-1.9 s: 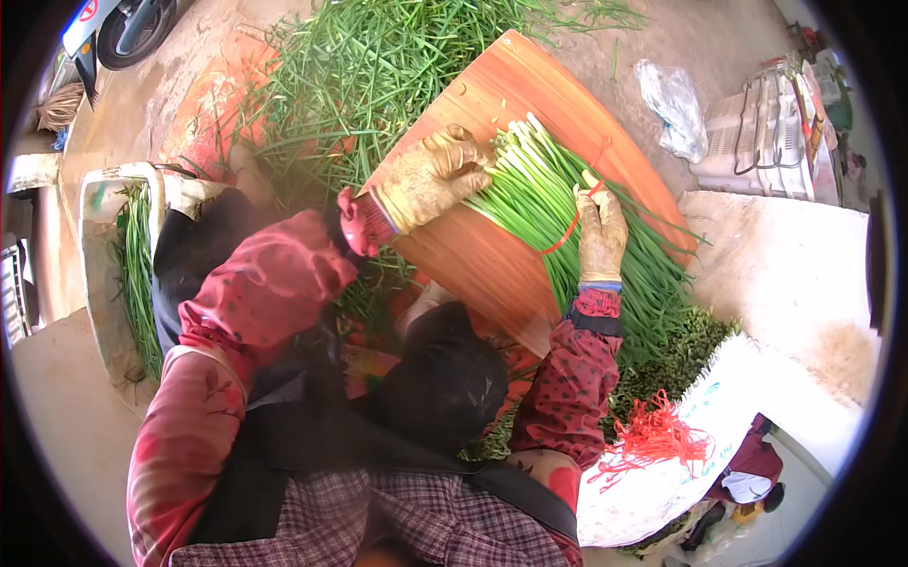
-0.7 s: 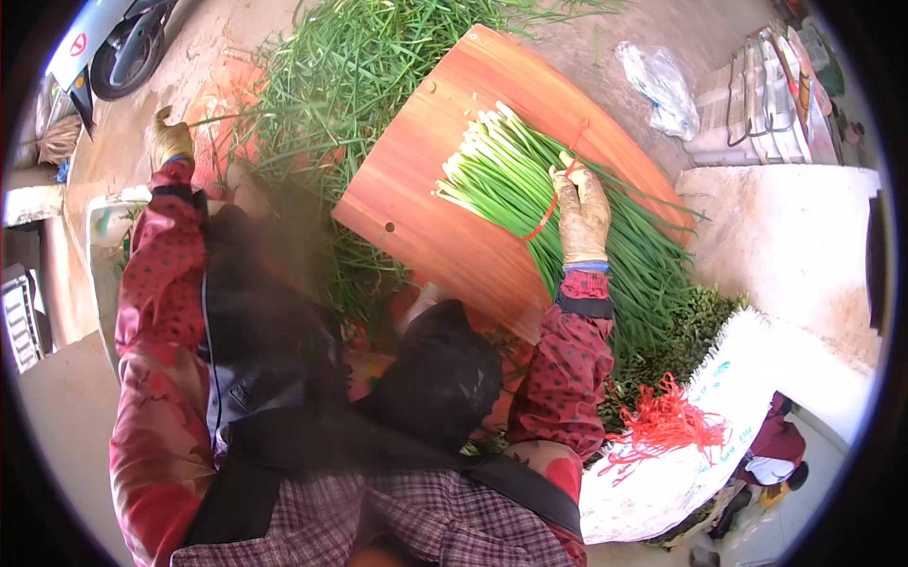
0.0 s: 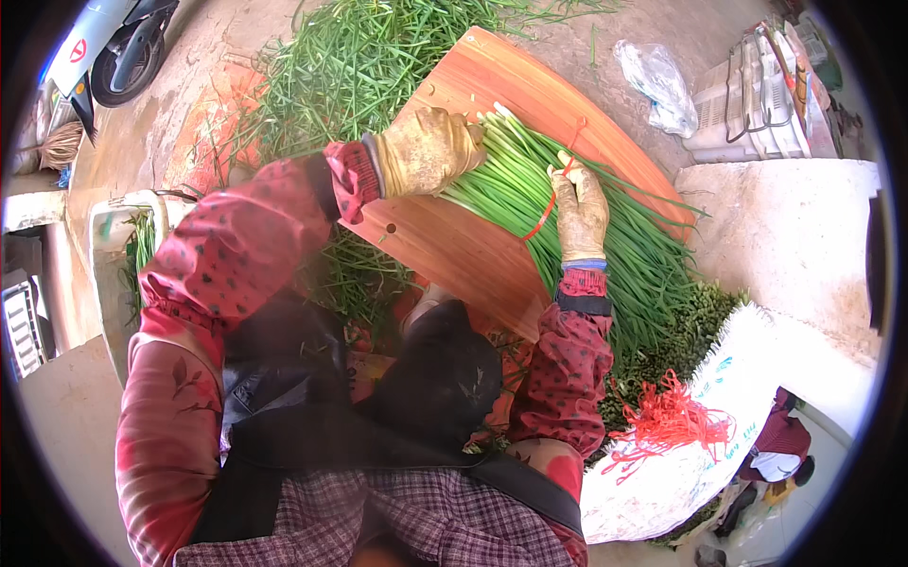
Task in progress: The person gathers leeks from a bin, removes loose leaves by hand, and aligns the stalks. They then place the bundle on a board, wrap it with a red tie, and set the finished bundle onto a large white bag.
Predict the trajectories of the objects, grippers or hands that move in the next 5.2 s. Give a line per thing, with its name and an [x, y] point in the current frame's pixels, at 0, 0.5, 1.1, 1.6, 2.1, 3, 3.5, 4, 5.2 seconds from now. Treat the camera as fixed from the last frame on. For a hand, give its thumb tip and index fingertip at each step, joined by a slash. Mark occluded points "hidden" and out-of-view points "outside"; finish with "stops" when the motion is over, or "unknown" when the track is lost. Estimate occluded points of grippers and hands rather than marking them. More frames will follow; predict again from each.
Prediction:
large bundle of trimmed leeks: [556, 201] [552, 200] [552, 199] [619, 269] [595, 235] [597, 232] [602, 232] [585, 231] [698, 195]
red plastic tie: [550, 207] [549, 206] [541, 201] [558, 238] [546, 189] [546, 199] [542, 204] [544, 187] [576, 165]
left hand: [455, 149]/[461, 135] [473, 144]/[476, 140] [359, 55]/[357, 47] [547, 128]/[540, 126] [565, 152]/[567, 147] [560, 166]/[565, 159] [565, 161]/[564, 155] [506, 213]/[536, 142] [559, 236]/[624, 84]
right hand: [556, 172]/[562, 174] [555, 171]/[558, 174] [555, 172]/[562, 167] [545, 175]/[556, 176] [553, 173]/[555, 168] [559, 175]/[560, 173] [564, 165]/[577, 161] [503, 234]/[508, 235] [544, 223]/[572, 190]

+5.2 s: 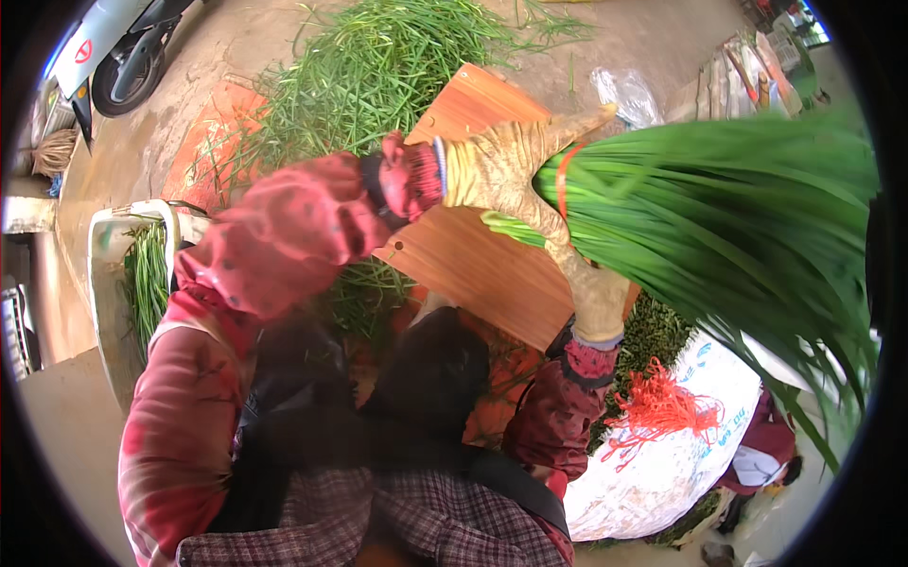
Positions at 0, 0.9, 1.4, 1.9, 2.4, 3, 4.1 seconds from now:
large bundle of trimmed leeks: [660, 198] [599, 203] [552, 203] [549, 209] [560, 210] [542, 249] [543, 236]
red plastic tie: [562, 181] [532, 226] [516, 226] [513, 223] [527, 241] [537, 227] [549, 224]
left hand: [551, 238]/[599, 116] [530, 238]/[560, 190] [482, 251]/[495, 167] [500, 188]/[501, 178] [507, 226]/[515, 179] [490, 217]/[496, 169] [445, 151]/[459, 148]
right hand: [537, 231]/[559, 203] [521, 243]/[522, 230] [525, 260]/[519, 257] [529, 250]/[522, 246] [553, 254]/[552, 249] [565, 186]/[560, 189] [583, 183]/[574, 185]

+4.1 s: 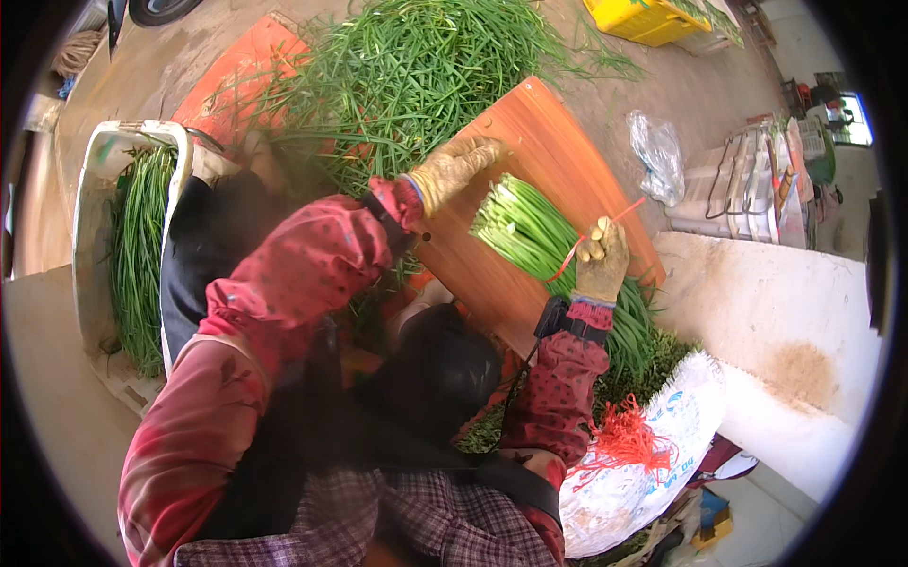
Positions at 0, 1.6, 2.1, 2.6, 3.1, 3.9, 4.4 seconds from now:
large bundle of trimmed leeks: [565, 262] [573, 278] [518, 243] [391, 160] [414, 268] [560, 483] outside
red plastic tie: [573, 252] [533, 271] [490, 265] [400, 201] [401, 297] [617, 516] outside
left hand: [501, 158]/[511, 158] [532, 258]/[543, 212] [481, 264]/[481, 256] [274, 187]/[347, 133] [393, 308]/[430, 217] [451, 532]/[521, 505] [511, 462]/[528, 433]
right hand: [615, 224]/[606, 224] [517, 326]/[511, 328] [544, 309]/[591, 266] [391, 240]/[450, 175] [456, 225]/[503, 174] [541, 564]/[575, 537] outside

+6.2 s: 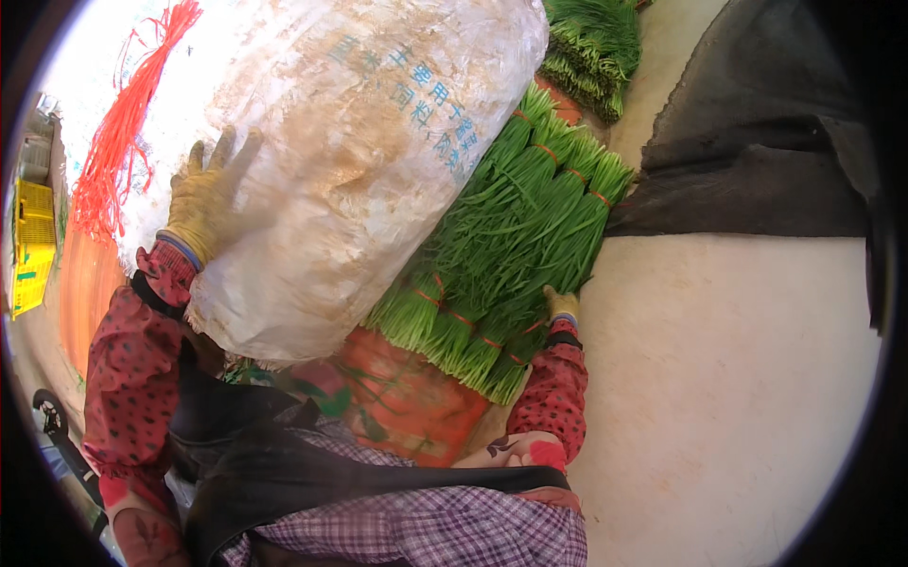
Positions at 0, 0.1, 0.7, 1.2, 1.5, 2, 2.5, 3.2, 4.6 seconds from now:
large bundle of trimmed leeks: [575, 241] [584, 242] [499, 272] [499, 272] [499, 272] [499, 272] hidden hidden hidden
red plastic tie: hidden hidden hidden hidden hidden [226, 243] [156, 294] [112, 340] [112, 340]
left hand: [256, 219]/[253, 130] [262, 219]/[260, 128] [286, 204]/[273, 122] [251, 237]/[240, 189] [122, 368]/[111, 351] [129, 432]/[122, 423] [131, 449]/[123, 441] [174, 502]/[164, 498] [212, 539]/[214, 548]
right hand: [548, 283]/[566, 288] [564, 284]/[594, 281] [563, 236]/[579, 229] [301, 383]/[298, 379] [162, 184]/[162, 162] [233, 307]/[244, 297] [121, 287]/[126, 283] [88, 336]/[88, 334] [157, 413]/[155, 408]

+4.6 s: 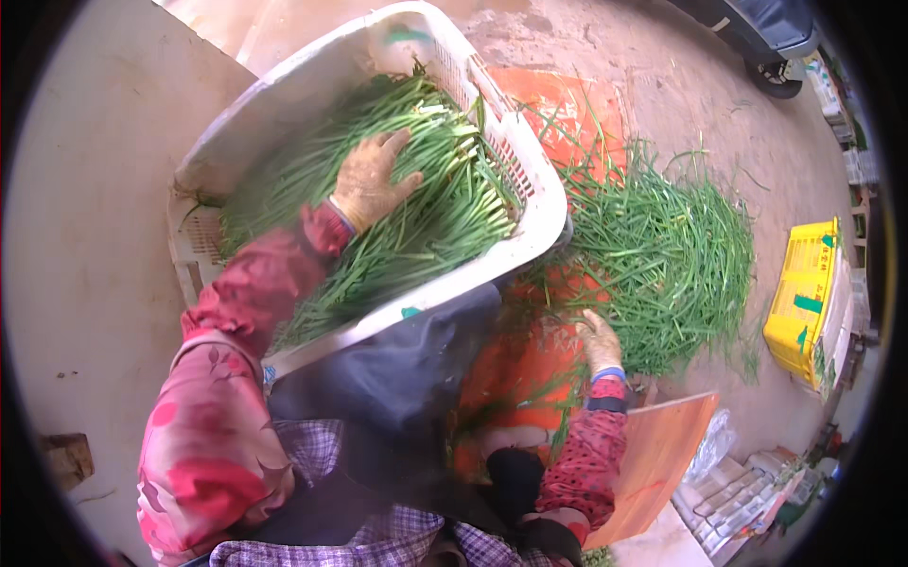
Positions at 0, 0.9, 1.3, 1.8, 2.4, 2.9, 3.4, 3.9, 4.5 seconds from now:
handful of untrimmed leeks: [418, 234] [434, 221] [431, 228] [447, 275] [422, 292] [444, 304] [548, 431] [634, 482] [579, 355]
left hand: [427, 193]/[422, 152] [431, 230]/[432, 201] [429, 268]/[427, 210] [425, 318]/[442, 253] [397, 180]/[389, 174] [422, 344]/[444, 304] [515, 425]/[556, 421] [544, 482]/[576, 461] [521, 354]/[524, 335]
right hand: [581, 327]/[591, 311] [549, 317]/[560, 297] [427, 214]/[460, 184] [464, 235]/[491, 195] [488, 250]/[500, 212] [551, 252]/[573, 224] [413, 508]/[397, 485] [638, 475]/[684, 431] [543, 348]/[554, 342]

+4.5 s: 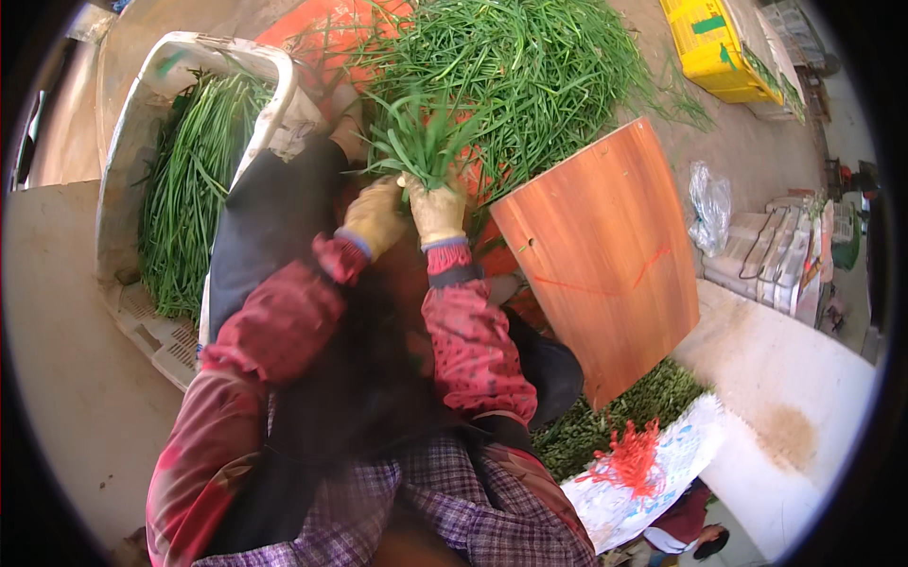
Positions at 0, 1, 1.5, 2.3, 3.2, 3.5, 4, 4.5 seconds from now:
handful of untrimmed leeks: [423, 159] [319, 274] [268, 319] [266, 316] [271, 315] [269, 311] [270, 307] [278, 300]
left hand: [385, 204]/[377, 187] [255, 344]/[271, 334] [234, 365]/[244, 353] [232, 366]/[244, 328] [235, 360]/[245, 343] [238, 359]/[248, 335] [231, 353]/[245, 345] [233, 360]/[253, 343]
right hand: [377, 177]/[385, 165] [458, 195]/[421, 172] [506, 189]/[483, 194] [454, 257]/[443, 254] [403, 257]/[403, 255] [298, 249]/[306, 249] [412, 190]/[442, 156] [413, 158]/[407, 162]

